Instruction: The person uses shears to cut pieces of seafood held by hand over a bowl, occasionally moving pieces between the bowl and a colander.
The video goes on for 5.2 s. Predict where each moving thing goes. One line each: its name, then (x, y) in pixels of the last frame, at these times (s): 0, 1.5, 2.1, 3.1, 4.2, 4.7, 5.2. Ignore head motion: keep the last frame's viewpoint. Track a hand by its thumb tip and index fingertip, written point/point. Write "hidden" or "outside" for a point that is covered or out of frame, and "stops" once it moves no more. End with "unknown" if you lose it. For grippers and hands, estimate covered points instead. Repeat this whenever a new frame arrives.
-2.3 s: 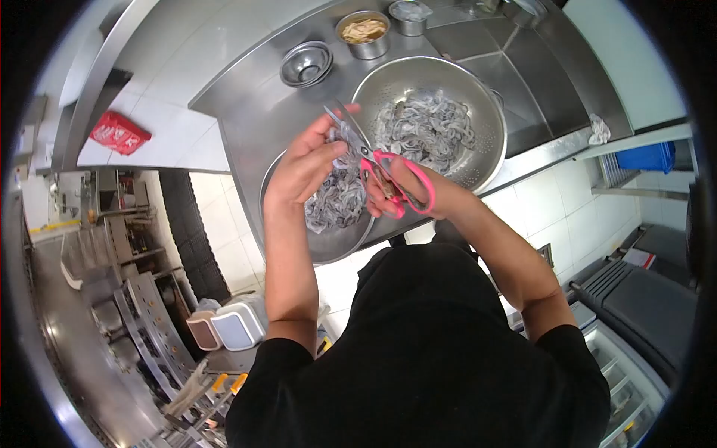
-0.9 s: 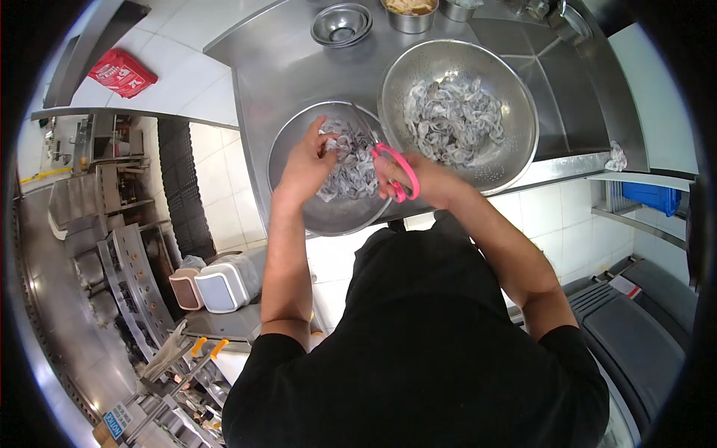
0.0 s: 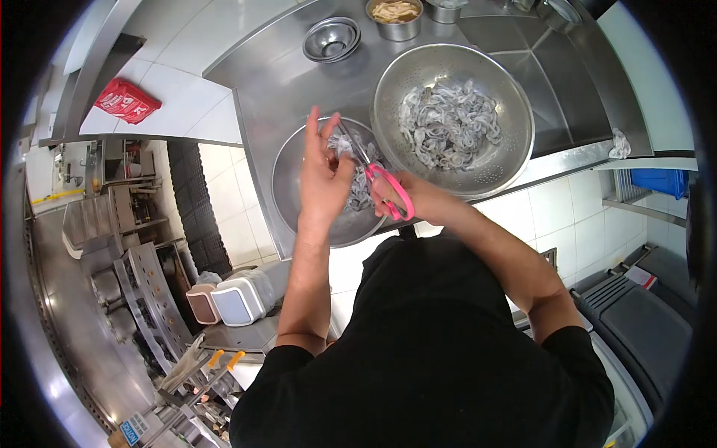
pink-handled kitchen shears: (374, 172) (377, 184) (382, 173) (534, 146) (499, 166) (459, 156) (410, 166)
gray-white seafood piece: (341, 146) (348, 171) (321, 179) hidden hidden hidden hidden
gray-white seafood piece: hidden hidden hidden hidden (443, 108) (428, 125) (381, 137)
left hand: (344, 155)/(315, 112) (348, 175)/(350, 168) (317, 170)/(319, 165) (410, 131)/(407, 125) (447, 114)/(442, 106) (430, 129)/(425, 119) (385, 146)/(393, 135)
right hand: (370, 180)/(381, 208) (365, 204)/(382, 208) (382, 171)/(405, 207) (545, 142)/(528, 174) (508, 163)/(496, 197) (477, 152)/(453, 189) (422, 168)/(416, 203)

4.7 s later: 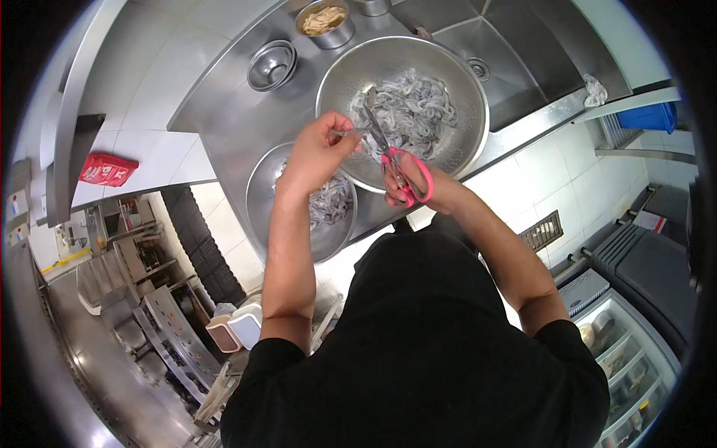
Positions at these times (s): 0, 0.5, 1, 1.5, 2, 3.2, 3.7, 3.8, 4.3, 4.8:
pink-handled kitchen shears: (392, 158) (340, 184) (308, 194) (315, 220) (315, 220) (326, 202) (332, 210) (331, 207) (332, 208) (331, 203)
gray-white seafood piece: (357, 134) (317, 159) (310, 194) (277, 206) (273, 199) (287, 187) (277, 183) (277, 179) stops
left hand: (359, 138)/(354, 129) (321, 167)/(328, 154) (307, 200)/(305, 187) (282, 213)/(252, 176) (279, 206)/(250, 166) (283, 188)/(282, 180) (267, 186)/(264, 178) (267, 184)/(264, 177) (272, 182)/(270, 175) (275, 180)/(271, 172)
right hand: (407, 150)/(398, 191) (347, 185)/(359, 215) (305, 180)/(323, 209) (309, 228)/(344, 239) (312, 233)/(351, 239) (325, 227)/(347, 217) (330, 245)/(354, 218) (330, 243)/(356, 216) (332, 243)/(357, 210) (328, 235)/(359, 210)

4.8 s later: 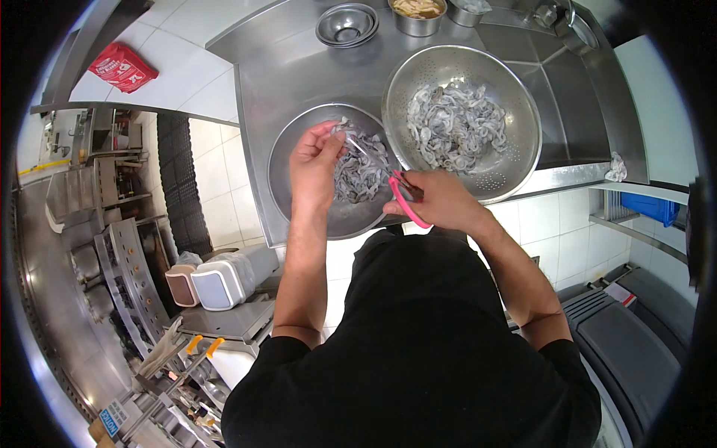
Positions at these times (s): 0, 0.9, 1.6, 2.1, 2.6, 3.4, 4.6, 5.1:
pink-handled kitchen shears: (394, 181) (393, 174) (390, 179) (385, 181) (380, 180) (514, 159) (547, 167) (545, 167)
gray-white seafood piece: (345, 136) (368, 155) (356, 160) (354, 170) (356, 175) (346, 144) hidden hidden
left hand: (338, 136)/(336, 126) (361, 149)/(359, 142) (352, 153)/(351, 148) (353, 163)/(352, 159) (356, 172)/(357, 167) (357, 135)/(355, 132) (480, 96)/(474, 93) (473, 127)/(475, 116)
right hand: (386, 214)/(415, 199) (381, 202)/(408, 186) (380, 208)/(410, 199) (377, 209)/(408, 200) (370, 209)/(400, 198) (513, 162)/(503, 185) (545, 166)/(533, 185) (541, 168)/(533, 188)

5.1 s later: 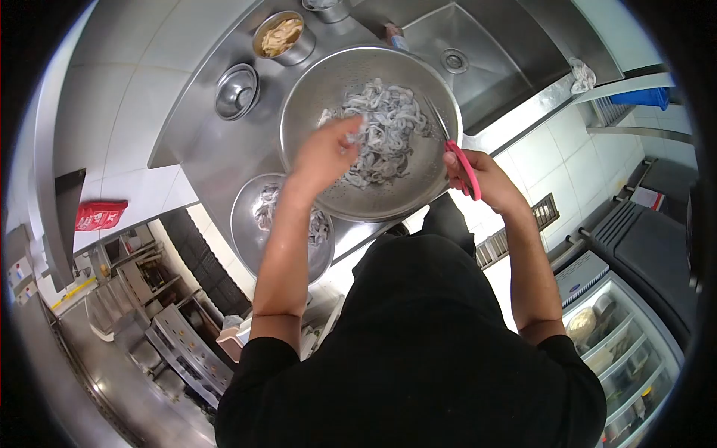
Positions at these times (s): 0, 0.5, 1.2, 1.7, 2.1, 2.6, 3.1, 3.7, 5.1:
pink-handled kitchen shears: (453, 148) (447, 150) (448, 149) (442, 153) (448, 153) (412, 170) (356, 220) (303, 236) (305, 240)
gray-white seafood piece: hidden hidden hidden hidden (338, 136) (321, 136) (279, 145) (272, 200) (261, 211)
left hand: (357, 148)/(358, 132) (367, 133)/(372, 122) (365, 178)/(369, 162) (371, 147)/(366, 136) (348, 143)/(338, 137) (329, 143)/(327, 131) (288, 147)/(285, 135) (274, 208)/(275, 177) (268, 220)/(249, 200)
right hand: (442, 155)/(450, 177) (437, 156)/(445, 179) (439, 157)/(447, 179) (434, 162)/(444, 184) (439, 162)/(448, 184) (408, 181)/(424, 204) (363, 215)/(365, 250) (301, 244)/(318, 259) (298, 238)/(326, 258)

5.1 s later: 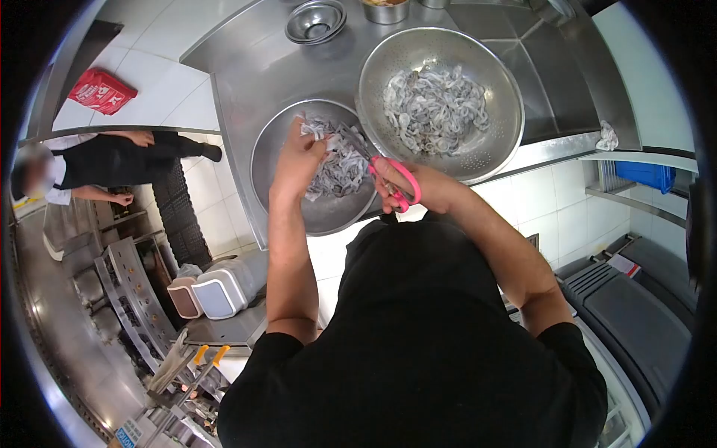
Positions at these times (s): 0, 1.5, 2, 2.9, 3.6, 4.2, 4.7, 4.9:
pink-handled kitchen shears: (378, 166) (374, 170) (371, 168) (359, 171) (373, 162) (372, 173) (361, 164) (358, 166)
gray-white seafood piece: (317, 130) (330, 131) (336, 128) (334, 163) (313, 158) (325, 148) (334, 159) (327, 161)
left hand: (324, 140)/(305, 115) (315, 131)/(308, 124) (326, 134)/(326, 129) (331, 159)/(336, 160) (307, 154)/(311, 154) (313, 142)/(319, 137) (325, 157)/(325, 151) (318, 159)/(318, 154)
right hand: (378, 158)/(387, 195) (364, 186)/(381, 192) (361, 189)/(386, 188) (349, 198)/(382, 190) (361, 175)/(389, 195) (380, 169)/(385, 205) (361, 175)/(377, 199) (358, 180)/(382, 200)

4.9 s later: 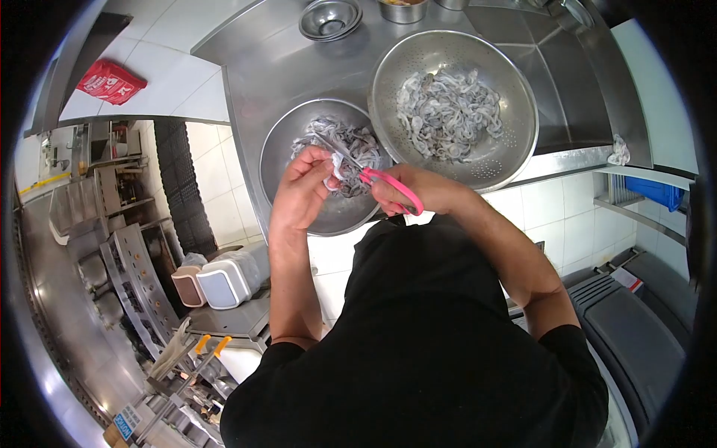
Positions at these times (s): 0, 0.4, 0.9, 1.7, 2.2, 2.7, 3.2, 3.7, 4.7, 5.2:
pink-handled kitchen shears: (369, 174) (370, 177) (471, 141) (541, 152) (526, 152) (455, 144) (405, 156) (369, 168) (353, 195) (353, 192)
gray-white seafood piece: hidden hidden hidden hidden (430, 77) (435, 73) (373, 108) (342, 145) (297, 150) (310, 149)
left hand: (328, 163)/(328, 158) (317, 162)/(317, 159) (330, 150)/(324, 134) (429, 92)/(426, 82) (428, 81)/(422, 71) (439, 80)/(431, 73) (386, 127)/(391, 95) (346, 153)/(344, 144) (301, 160)/(289, 140) (307, 155)/(307, 145)
right hand: (368, 188)/(391, 208) (370, 187)/(392, 211) (484, 126)/(459, 168) (553, 144)/(527, 168) (535, 148)/(511, 178) (473, 135)/(438, 170) (414, 159)/(401, 193) (380, 157)/(382, 196) (343, 221)/(368, 215) (342, 223)/(371, 211)

